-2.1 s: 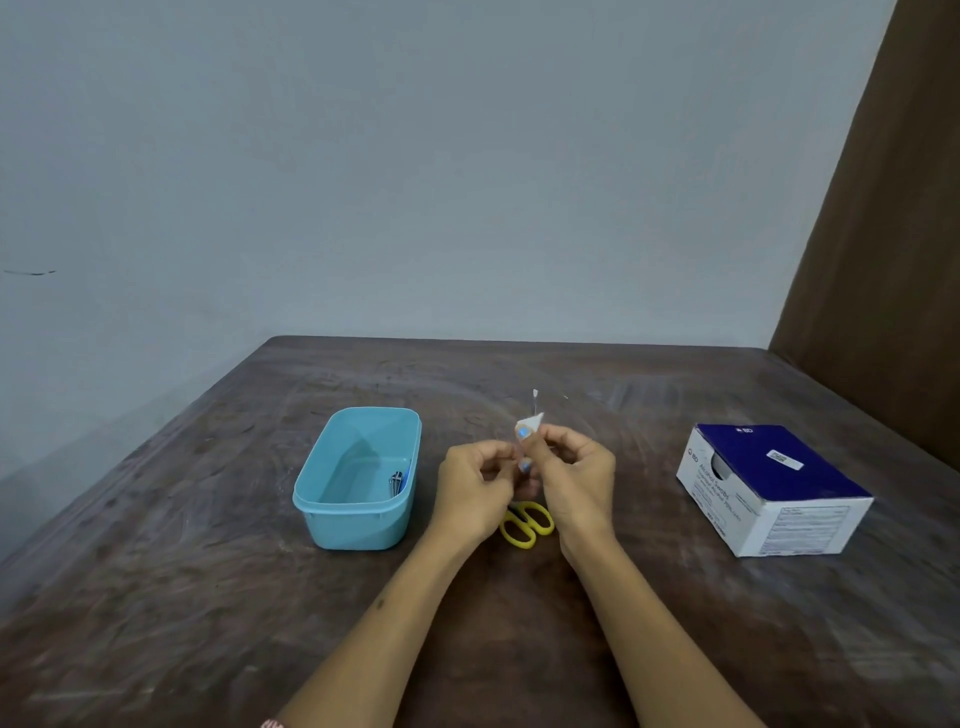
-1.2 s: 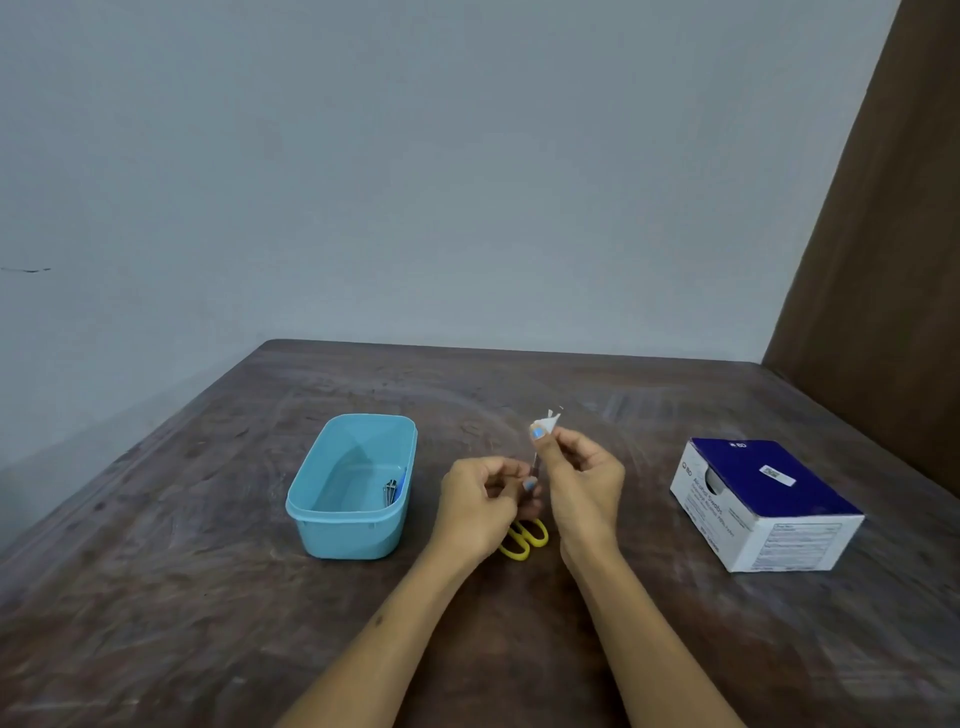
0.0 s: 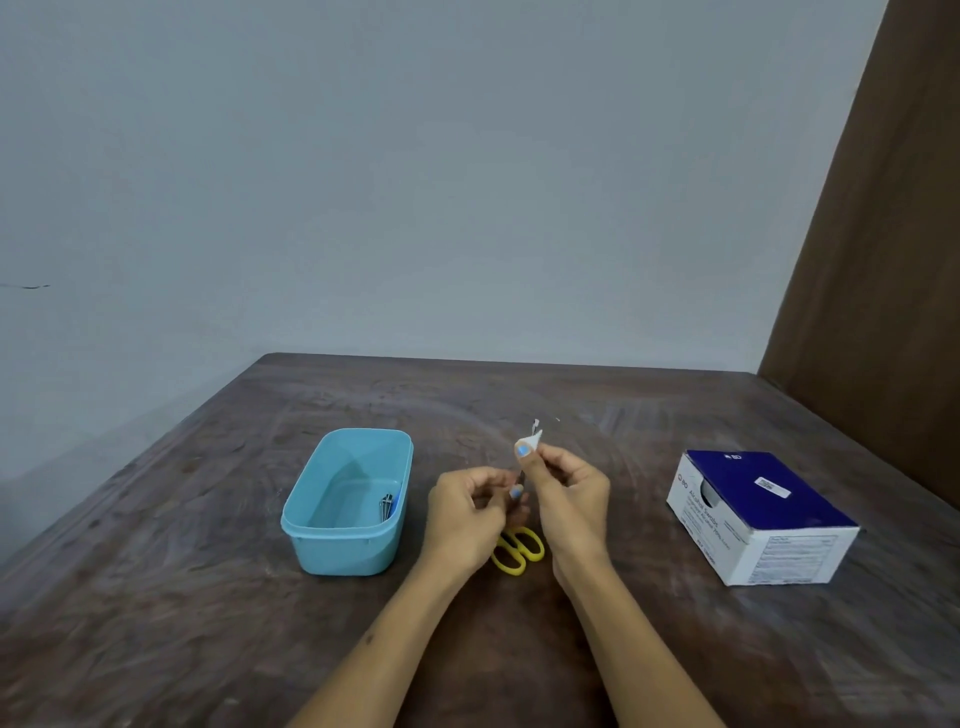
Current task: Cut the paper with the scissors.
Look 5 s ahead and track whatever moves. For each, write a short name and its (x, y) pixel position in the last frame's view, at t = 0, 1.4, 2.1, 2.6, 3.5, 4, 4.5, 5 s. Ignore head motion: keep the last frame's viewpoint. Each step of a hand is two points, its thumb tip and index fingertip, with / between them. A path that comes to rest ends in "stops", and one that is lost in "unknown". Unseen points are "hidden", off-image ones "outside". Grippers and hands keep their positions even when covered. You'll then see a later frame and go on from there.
metal tweezers: (525, 461) (532, 451) (499, 445) (496, 455) (497, 462) (496, 459) (495, 459) (501, 449)
small white paper wipe: (528, 443) (535, 437) (506, 461) (500, 476) (495, 487) hidden hidden hidden
left hand: (511, 490)/(523, 482) (527, 492)/(531, 487) (494, 439)/(486, 421) (487, 442)/(493, 437) (489, 447)/(493, 441) (490, 445)/(494, 442) (488, 445)/(491, 439) (502, 444)/(494, 430)
right hand: (519, 445)/(520, 448) (523, 437)/(524, 442) (499, 469)/(497, 460) (495, 479)/(492, 475) (491, 483)/(492, 475) (491, 473)/(494, 467) (489, 476)/(492, 472) (499, 469)/(499, 459)

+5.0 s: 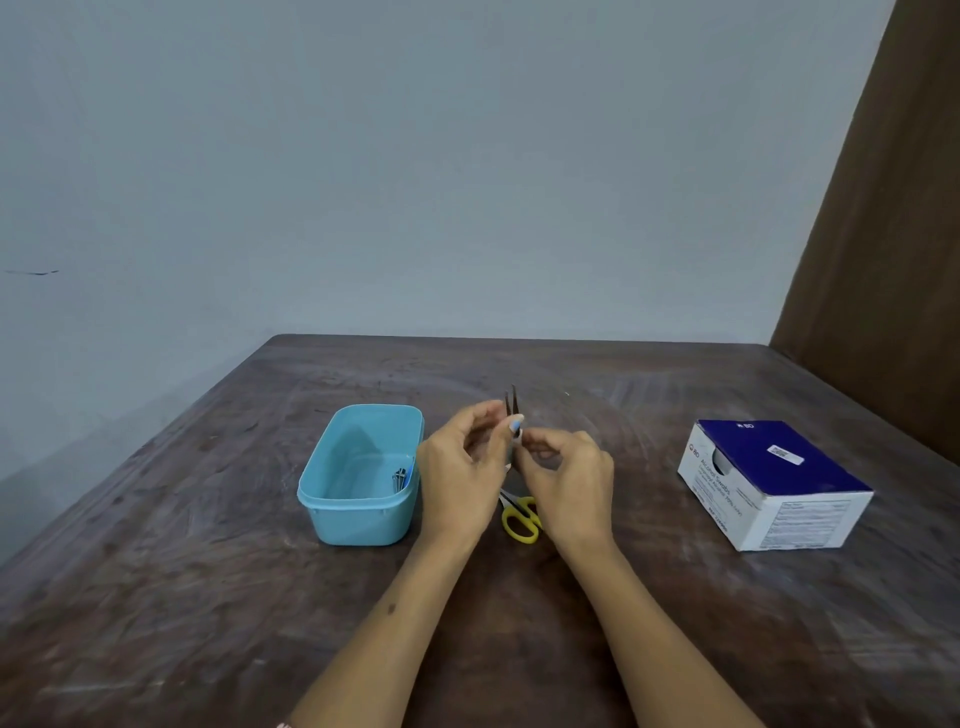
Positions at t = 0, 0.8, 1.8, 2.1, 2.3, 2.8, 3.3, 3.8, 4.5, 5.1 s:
metal tweezers: (513, 422) (505, 419) (534, 426) (528, 430) (527, 433) (527, 434) (535, 443) (528, 434) (535, 431) (542, 447)
small white paper wipe: hidden (529, 420) (536, 423) (530, 424) (527, 425) (526, 426) (534, 413) (527, 426) (532, 421) (548, 412)
left hand: (514, 417)/(505, 404) (503, 425)/(505, 393) (527, 456)/(532, 412) (527, 458)/(530, 441) (530, 461)/(531, 445) (530, 461)/(531, 440) (536, 469)/(533, 450) (515, 462)/(527, 441) (526, 461)/(533, 437) (537, 477)/(539, 460)
right hand: (511, 442)/(510, 433) (535, 429)/(533, 414) (525, 443)/(527, 421) (526, 432)/(531, 423) (528, 437)/(531, 427) (523, 435)/(527, 422) (529, 423)/(530, 413) (522, 428)/(521, 433) (527, 419)/(528, 428) (543, 411)/(542, 418)

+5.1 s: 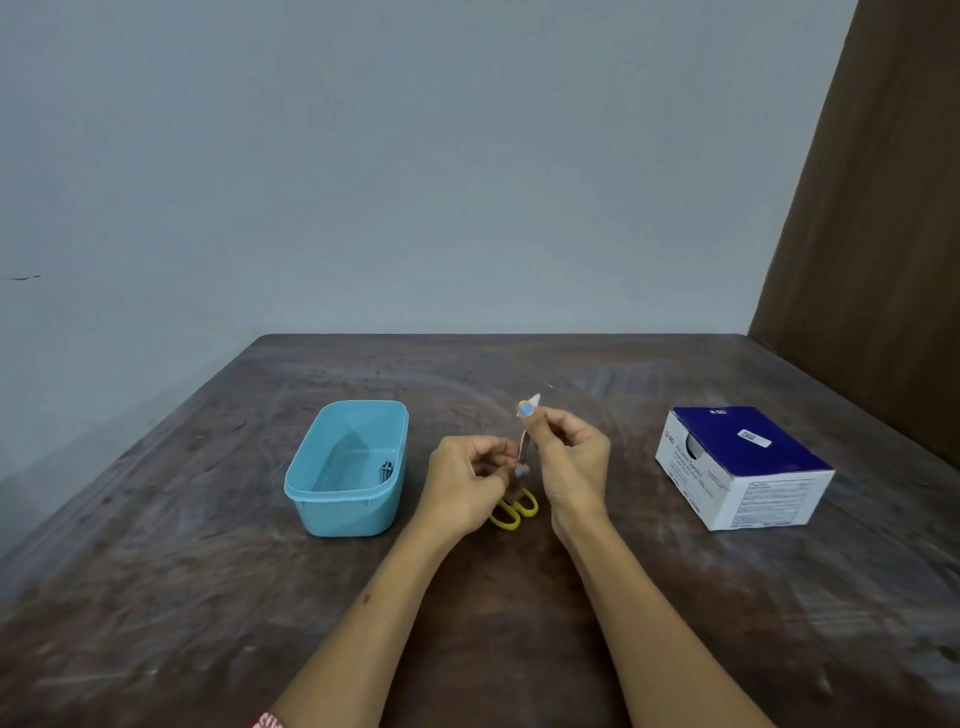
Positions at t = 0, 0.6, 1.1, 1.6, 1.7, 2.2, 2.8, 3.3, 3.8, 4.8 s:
metal tweezers: (523, 440) (514, 432) (505, 428) (518, 450) (519, 448) (503, 429) (510, 426) (505, 423) (514, 436) (513, 438)
small white paper wipe: (528, 405) (512, 415) (504, 420) (517, 411) (518, 410) (500, 423) (508, 417) (502, 422) (512, 424) (512, 414)
left hand: (519, 468)/(521, 452) (507, 459)/(511, 438) (502, 457)/(510, 437) (521, 474)/(525, 456) (519, 471)/(525, 452) (502, 457)/(512, 435) (506, 457)/(512, 441) (501, 455)/(511, 438) (510, 467)/(514, 451) (515, 468)/(511, 454)
right hand: (523, 404)/(523, 411) (506, 416)/(506, 422) (497, 424)/(498, 428) (509, 416)/(509, 423) (511, 414)/(510, 421) (495, 431)/(495, 431) (500, 423)/(501, 422) (494, 427)/(496, 425) (497, 431)/(504, 427) (512, 412)/(514, 422)

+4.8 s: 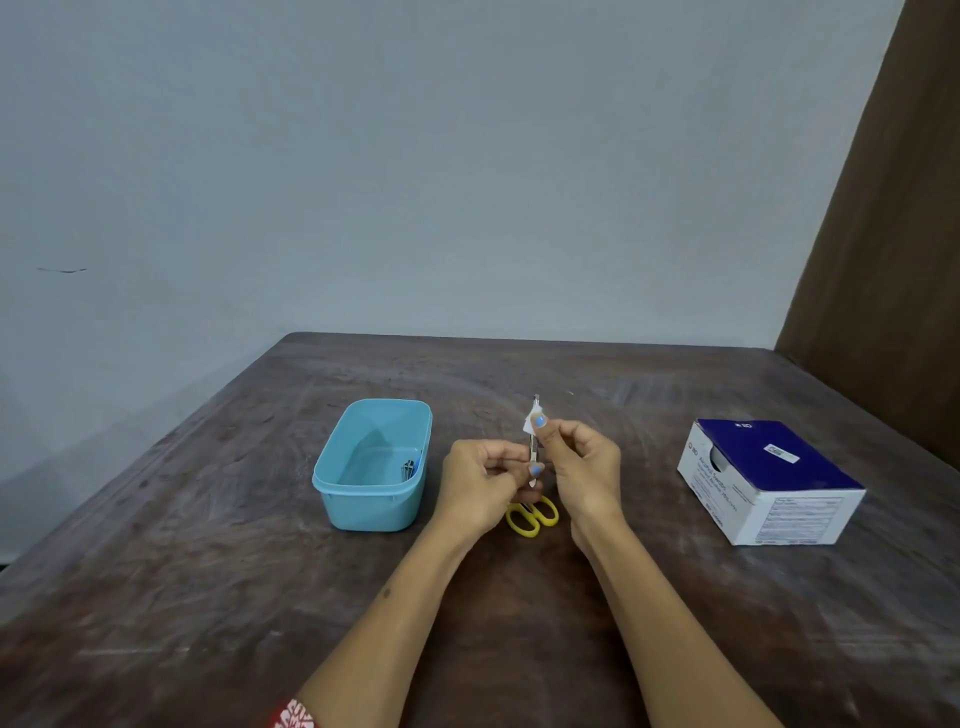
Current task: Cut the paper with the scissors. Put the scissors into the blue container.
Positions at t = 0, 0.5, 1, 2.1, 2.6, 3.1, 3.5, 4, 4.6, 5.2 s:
metal tweezers: (534, 441) (522, 430) (534, 448) (532, 439) (532, 435) (532, 442) (533, 443) (514, 433) (462, 387) (378, 465)
small white paper wipe: (534, 417) (519, 424) (534, 420) (529, 427) (527, 427) (529, 427) (532, 425) (518, 439) (525, 452) (526, 449)
left hand: (535, 471)/(532, 457) (517, 463)/(526, 445) (532, 477)/(535, 464) (528, 469)/(531, 454) (528, 467)/(535, 453) (534, 476)/(534, 464) (535, 474)/(535, 460) (513, 420)/(510, 411) (455, 358)/(461, 355) (371, 438)/(373, 433)
right hand: (535, 415)/(536, 425) (517, 427)/(511, 425) (531, 422)/(526, 428) (527, 431)/(522, 437) (525, 429)/(520, 438) (527, 429)/(526, 433) (526, 428)/(524, 434) (514, 442)/(512, 438) (524, 449)/(526, 447) (526, 447)/(531, 446)

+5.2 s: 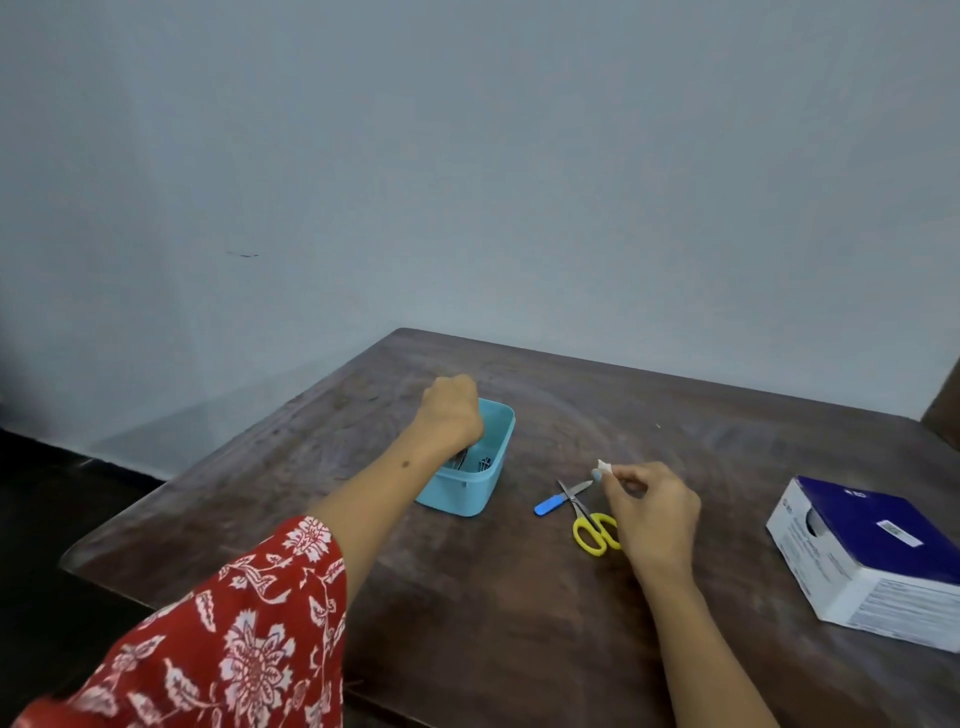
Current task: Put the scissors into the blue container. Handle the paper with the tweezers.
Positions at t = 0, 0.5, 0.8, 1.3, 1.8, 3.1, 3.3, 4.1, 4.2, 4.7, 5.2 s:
small white paper wipe: (602, 470) (629, 459) (628, 460) (639, 467) (634, 451) (608, 439) (613, 433) (616, 431) (604, 436) (622, 430) (616, 433)
yellow-handled scissors: (586, 519) (586, 519) (617, 519) (594, 502) (613, 453) (603, 457) (608, 459) (610, 464) (603, 458) (612, 473) (607, 463)
left hand: (457, 429)/(461, 424) (613, 505)/(583, 498) (601, 519)/(586, 508) (607, 519)/(583, 488) (605, 471)/(608, 450) (596, 478)/(601, 455) (599, 479)/(601, 451) (600, 484)/(605, 458) (592, 477)/(599, 452) (601, 490)/(607, 469) (594, 481)/(600, 456)
right hand: (601, 467)/(607, 468) (643, 464)/(636, 457) (640, 466)/(636, 453) (646, 456)/(644, 465) (635, 462)/(642, 442) (610, 445)/(630, 420) (615, 439)/(635, 414) (618, 439)/(613, 437) (605, 440)/(600, 441) (625, 434)/(623, 432) (616, 437)/(616, 429)

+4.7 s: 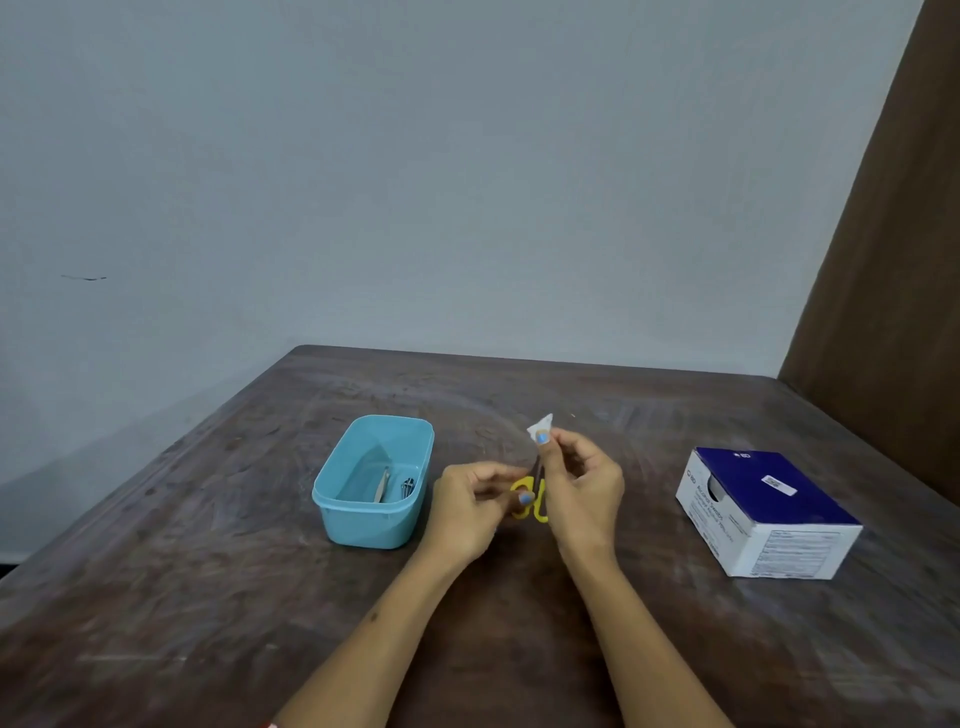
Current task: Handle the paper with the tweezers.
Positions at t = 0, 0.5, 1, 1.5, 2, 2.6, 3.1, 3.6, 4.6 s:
small white paper wipe: (540, 429) (534, 433) (527, 445) (529, 446) (533, 446) (514, 449) (516, 464) (521, 449) (521, 457)
yellow-handled scissors: (535, 477) (530, 468) (513, 446) (517, 443) (516, 435) (516, 437) (522, 442) stops
left hand: (527, 492)/(530, 470) (519, 484)/(523, 458) (506, 466)/(503, 438) (510, 462)/(504, 431) (511, 460)/(502, 426) (498, 459)/(502, 434) (501, 463)/(508, 438) (506, 470)/(518, 445) (505, 465)/(515, 445)
right hand: (543, 433)/(541, 431) (535, 438)/(534, 430) (534, 458)/(527, 445) (538, 460)/(529, 437) (535, 458)/(529, 443) (530, 467)/(523, 451) (517, 471)/(522, 470) (529, 465)/(526, 448) (525, 474)/(525, 465)

